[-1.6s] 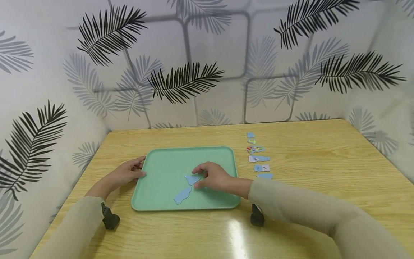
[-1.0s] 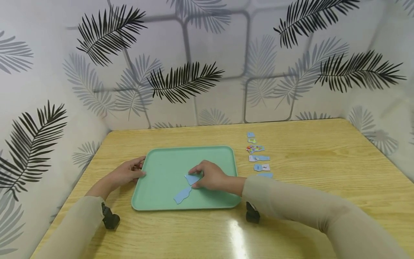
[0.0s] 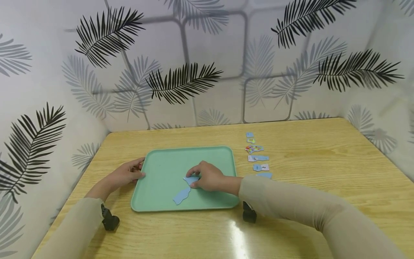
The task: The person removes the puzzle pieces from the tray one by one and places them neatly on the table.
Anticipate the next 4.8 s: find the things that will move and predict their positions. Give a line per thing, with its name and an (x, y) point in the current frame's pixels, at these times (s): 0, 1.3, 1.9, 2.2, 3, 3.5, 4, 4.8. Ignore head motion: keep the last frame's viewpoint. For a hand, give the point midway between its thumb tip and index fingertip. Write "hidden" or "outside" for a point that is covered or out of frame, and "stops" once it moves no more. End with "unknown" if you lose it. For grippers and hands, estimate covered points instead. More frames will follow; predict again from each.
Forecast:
light blue pointed puzzle piece: (191, 180) (205, 178) (228, 177) (240, 179) (262, 186) (266, 187) stops
right hand: (192, 178) (204, 176) (225, 174) (237, 176) (257, 182) (260, 184) stops

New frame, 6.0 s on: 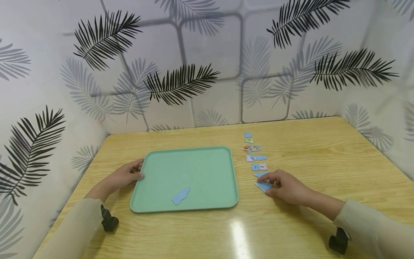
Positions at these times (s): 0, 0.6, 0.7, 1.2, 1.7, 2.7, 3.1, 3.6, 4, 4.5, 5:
right hand: (258, 182) (252, 176) (249, 175) (229, 177) (208, 179) (187, 184) (185, 187) (183, 191) (183, 193) (184, 193) (188, 189)

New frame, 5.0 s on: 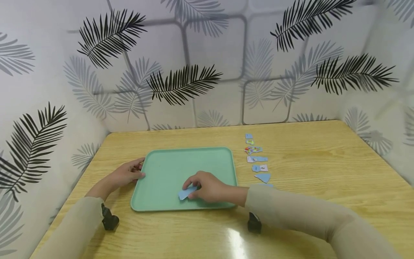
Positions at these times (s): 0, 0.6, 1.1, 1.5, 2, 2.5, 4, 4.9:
light blue elongated puzzle piece: (188, 193) (200, 187) (210, 187) (227, 185) (246, 191) (263, 196) (267, 201) (267, 201)
right hand: (189, 189) (200, 184) (210, 183) (225, 182) (242, 186) (259, 191) (262, 196) (261, 196)

